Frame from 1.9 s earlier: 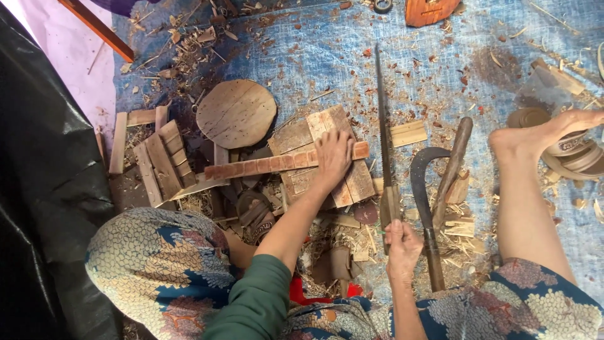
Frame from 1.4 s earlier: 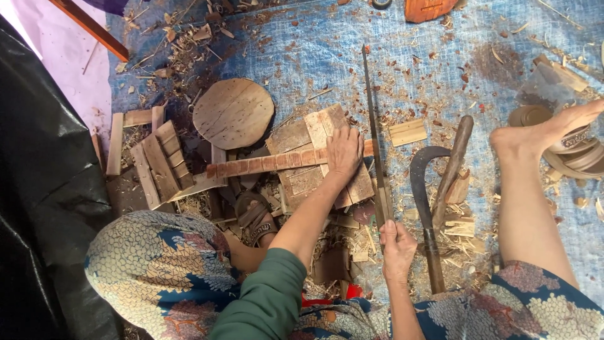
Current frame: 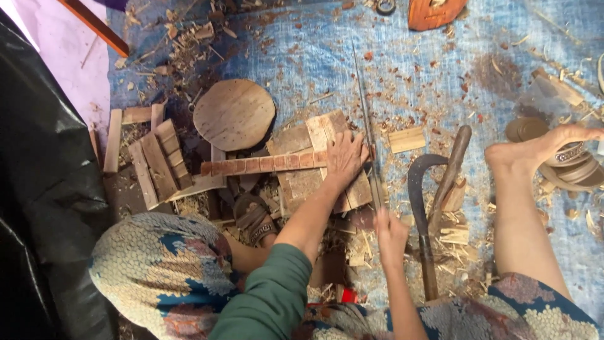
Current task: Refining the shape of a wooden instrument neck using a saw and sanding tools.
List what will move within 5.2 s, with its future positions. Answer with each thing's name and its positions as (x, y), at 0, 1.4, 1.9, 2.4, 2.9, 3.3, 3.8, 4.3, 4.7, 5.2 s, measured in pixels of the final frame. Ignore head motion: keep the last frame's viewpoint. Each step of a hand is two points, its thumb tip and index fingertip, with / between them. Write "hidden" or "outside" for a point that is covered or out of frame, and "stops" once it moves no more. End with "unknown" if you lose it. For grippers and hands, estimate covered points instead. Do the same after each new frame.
long hand saw: (369, 142) (381, 130) (406, 135) (412, 144) (396, 149) (372, 157) (395, 157) (376, 145) (373, 141) (372, 148)
left hand: (364, 145)/(358, 140) (366, 142)/(357, 145) (368, 148)/(357, 152) (369, 156)/(361, 134) (301, 193)/(291, 191) (305, 167)/(287, 155) (358, 171)/(349, 136) (364, 142)/(357, 141) stops
right hand: (382, 212)/(378, 228) (401, 209)/(392, 223) (416, 215)/(402, 231) (384, 204)/(384, 204) (372, 205)/(369, 211) (358, 213)/(350, 219) (384, 218)/(376, 227) (389, 217)/(373, 227) (384, 215)/(372, 227) (375, 224)/(369, 234)

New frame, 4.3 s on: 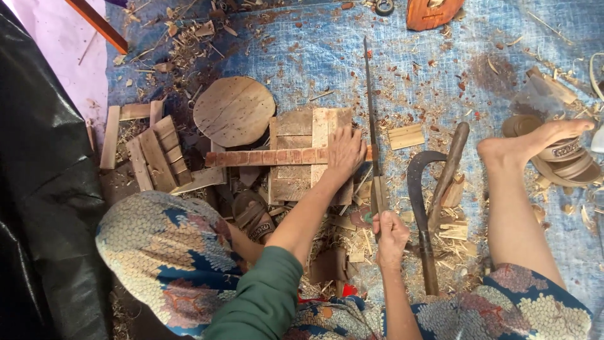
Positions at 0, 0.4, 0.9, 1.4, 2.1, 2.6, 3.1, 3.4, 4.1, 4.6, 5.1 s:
long hand saw: (374, 140) (372, 136) (370, 144) (372, 141) (372, 129) (372, 141) (375, 162) (375, 149) (373, 126) (382, 158) (373, 172)
left hand: (363, 140)/(356, 139) (366, 139)/(357, 144) (365, 140)/(357, 140) (366, 136)/(355, 137) (366, 139)/(358, 143) (367, 138)/(359, 143) (367, 137)/(359, 139) (367, 137)/(360, 137) (368, 138)/(361, 138) (373, 138)/(369, 135) (366, 144)/(359, 143)
right hand: (387, 209)/(372, 219) (383, 208)/(371, 219) (374, 218)/(368, 228) (375, 215)/(371, 232) (380, 203)/(371, 223) (379, 211)/(372, 232) (383, 231)/(378, 250) (382, 214)/(377, 231) (381, 200)/(377, 218) (386, 221)/(379, 239) outside/(567, 137)

